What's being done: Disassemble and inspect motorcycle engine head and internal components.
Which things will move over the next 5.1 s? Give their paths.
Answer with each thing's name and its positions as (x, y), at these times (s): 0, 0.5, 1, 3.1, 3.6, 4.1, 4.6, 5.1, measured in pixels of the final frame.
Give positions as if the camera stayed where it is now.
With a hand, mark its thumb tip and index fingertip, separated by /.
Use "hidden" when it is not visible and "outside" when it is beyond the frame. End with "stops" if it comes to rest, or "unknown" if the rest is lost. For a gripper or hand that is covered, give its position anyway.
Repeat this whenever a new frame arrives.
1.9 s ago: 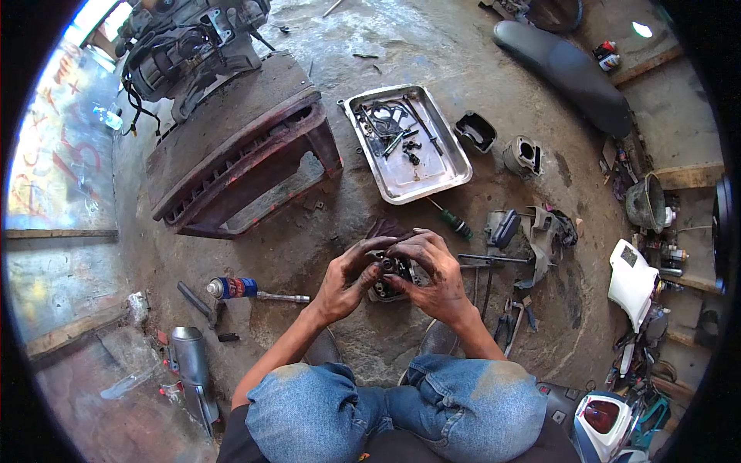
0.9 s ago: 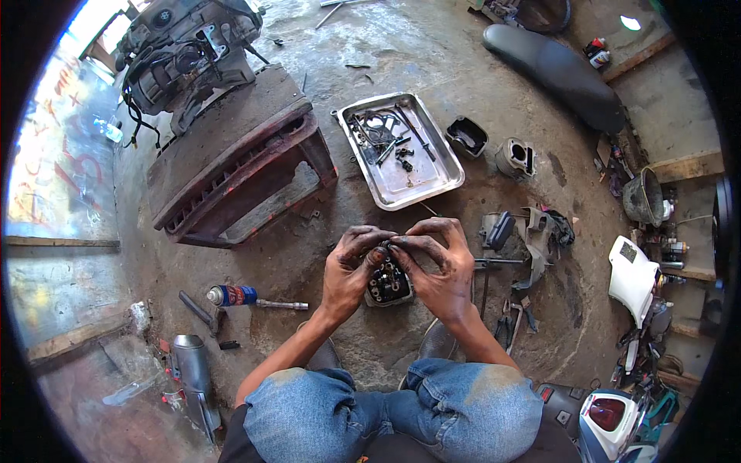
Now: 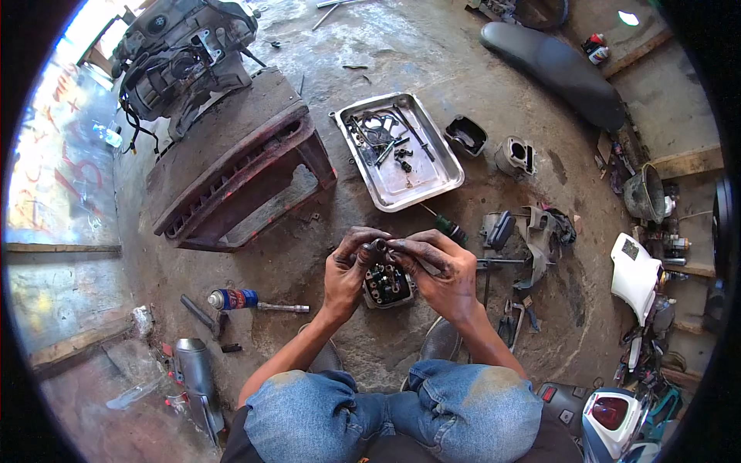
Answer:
dark coiled valve spring: (379, 247) hidden hidden hidden hidden (382, 209) (381, 202) (388, 207)
small valve spring retainer: hidden hidden hidden (422, 210) (403, 192) (426, 175) hidden hidden
left hand: (374, 249)/(384, 239) (401, 285)/(409, 260) (405, 280)/(415, 258) (393, 213)/(402, 214) (376, 207)/(382, 196) (371, 208)/(383, 186) (392, 217)/(379, 186) (399, 224)/(389, 194)
right hand: (403, 257)/(399, 241) (413, 222)/(394, 227) (417, 219)/(403, 220) (436, 221)/(426, 221) (409, 195)/(415, 196) (424, 177)/(422, 180) (437, 197)/(418, 199) (450, 214)/(437, 204)

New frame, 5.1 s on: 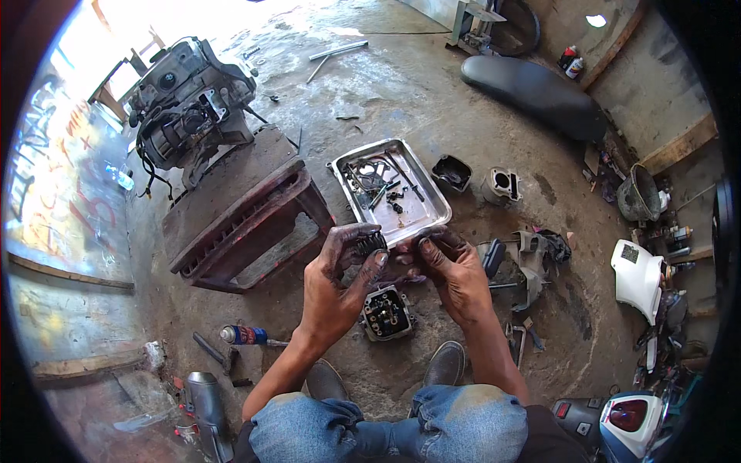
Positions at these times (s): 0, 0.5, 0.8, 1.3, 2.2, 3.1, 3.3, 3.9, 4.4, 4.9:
dark coiled valve spring: (369, 243) (378, 248) (386, 258) (382, 259) (385, 252) (379, 251) (380, 251) (348, 240) (353, 247) (359, 258)
left hand: (379, 257)/(370, 232) (383, 258)/(388, 240) (382, 260)/(382, 248) (383, 256)/(378, 252) (388, 252)/(379, 255) (374, 254)/(368, 256) (372, 254)/(367, 257) (360, 246)/(358, 228) (365, 254)/(362, 236) (380, 262)/(375, 238)
right hand: (424, 245)/(414, 238) (407, 251)/(407, 238) (405, 260)/(401, 245) (410, 261)/(405, 249) (397, 260)/(399, 247) (387, 254)/(387, 249) (388, 254)/(389, 249) (436, 262)/(428, 242) (434, 264)/(423, 257) (432, 264)/(421, 264)

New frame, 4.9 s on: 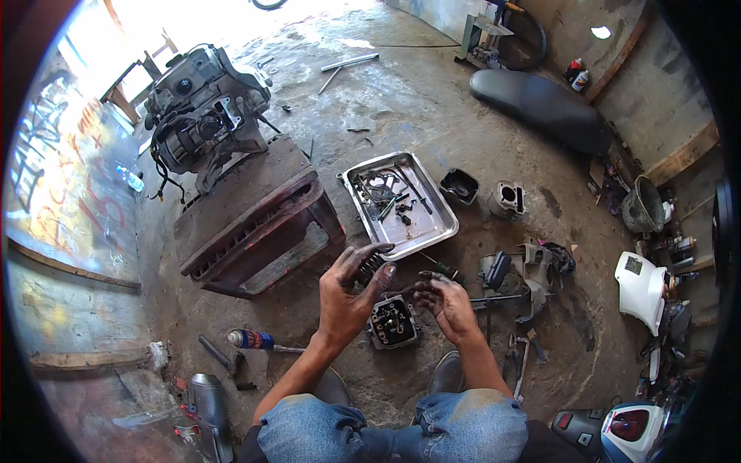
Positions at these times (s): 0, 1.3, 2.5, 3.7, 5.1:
dark coiled valve spring: (369, 266) (402, 280) (408, 289) (404, 289) (402, 293)
left hand: (389, 271)/(384, 248) (393, 296)/(387, 272) (396, 304)/(397, 280) (397, 305)/(383, 272) (401, 309)/(391, 261)
right hand: (438, 275)/(428, 275) (432, 263)/(428, 256) (421, 295)/(422, 280) (418, 295)/(421, 278) (427, 297)/(426, 284)

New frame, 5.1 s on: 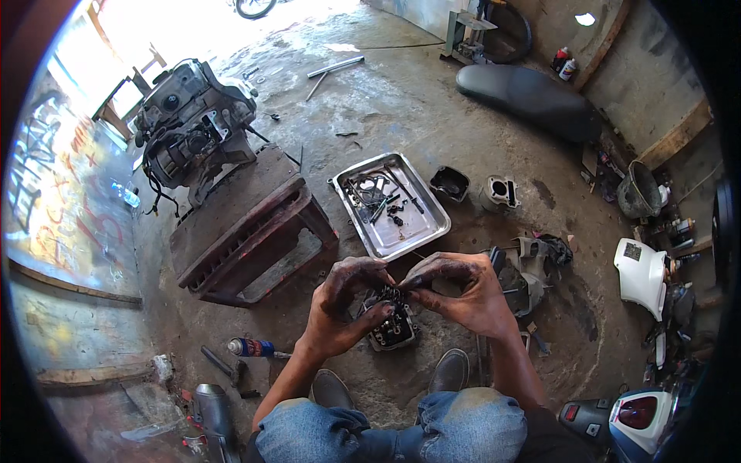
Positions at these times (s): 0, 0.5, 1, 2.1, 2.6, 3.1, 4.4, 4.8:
dark coiled valve spring: (390, 294) (390, 286) (392, 286) (391, 280) (386, 264) (418, 224) (412, 207) (412, 207)
left hand: (390, 310)/(377, 263) (397, 305)/(390, 267) (397, 290)/(393, 270) (393, 276)/(383, 270) (384, 265)/(376, 265) (375, 307)/(367, 288) (378, 331)/(370, 324) (374, 348)/(383, 344)
right hand: (416, 298)/(414, 284) (415, 300)/(413, 286) (412, 298)/(409, 280) (401, 291)/(407, 282) (395, 279)/(398, 263) (414, 233)/(420, 224) (419, 330)/(427, 316) (404, 315)/(413, 303)

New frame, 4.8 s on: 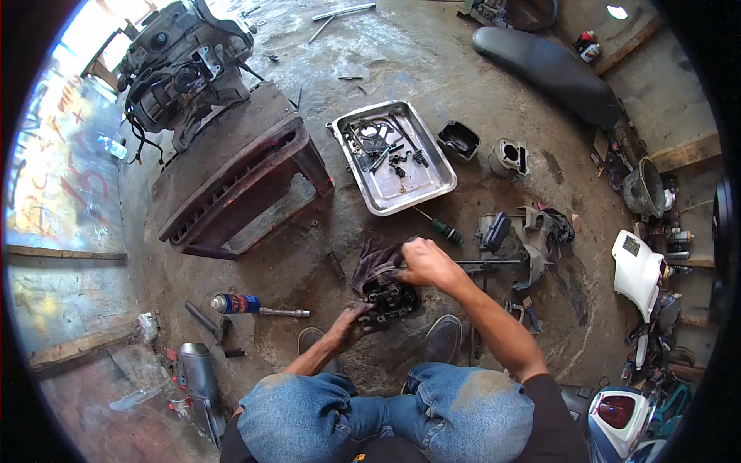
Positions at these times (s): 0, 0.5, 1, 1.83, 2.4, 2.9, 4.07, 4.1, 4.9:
engine cylinder head: (390, 295) (389, 279) stops
dark tubular socket tool: (336, 265) (336, 265) (334, 260) (391, 247) hidden hidden (368, 249) (367, 249) (325, 297)
left hand: (367, 307)/(377, 302) (375, 311)/(386, 314) (342, 258)/(324, 257) (388, 258)/(387, 241) (391, 263)/(388, 247) (392, 271)/(391, 250) (381, 258)/(380, 247) (379, 258)/(378, 246) (344, 289)/(342, 283)
right hand: (403, 275)/(414, 262) (380, 253)/(375, 244) (415, 294)/(423, 277) (421, 214)/(420, 203) (350, 224)/(353, 194) (354, 240)/(350, 208) (443, 148)/(438, 140) (435, 160)/(432, 152) (393, 262)/(403, 253)

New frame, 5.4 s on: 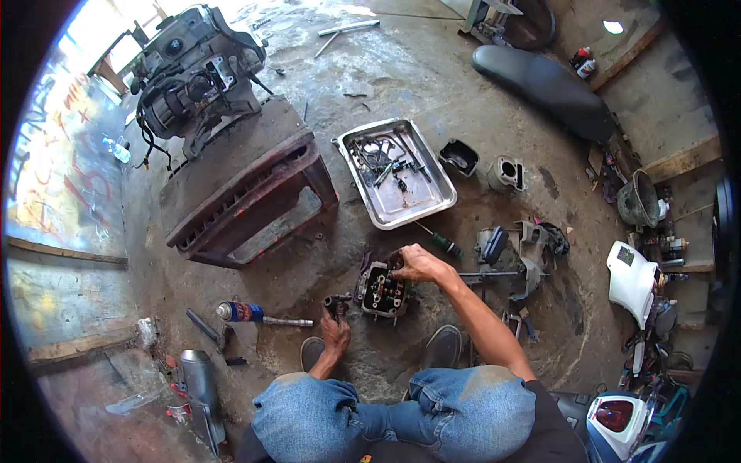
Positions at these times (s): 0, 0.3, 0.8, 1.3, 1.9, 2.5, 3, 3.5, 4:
dark tubular socket tool: (330, 304) (331, 304) (331, 299) (335, 298) (348, 272) (386, 242) (371, 241) (354, 240) (400, 232)
left hand: (343, 309)/(341, 304) (339, 298)/(336, 294) (339, 303)/(326, 294) (341, 303)/(331, 294) (355, 273)/(351, 260) (400, 246)/(393, 235) (403, 270)/(410, 251) (368, 237)/(373, 238) (416, 237)/(408, 214)
right hand: (395, 274)/(399, 263) (393, 274)/(393, 260) (393, 272)/(396, 258) (392, 268)/(403, 262) (400, 264)/(395, 260) (401, 248)/(393, 239) (411, 244)/(402, 243) (431, 220)/(400, 212) (455, 192)/(398, 180)

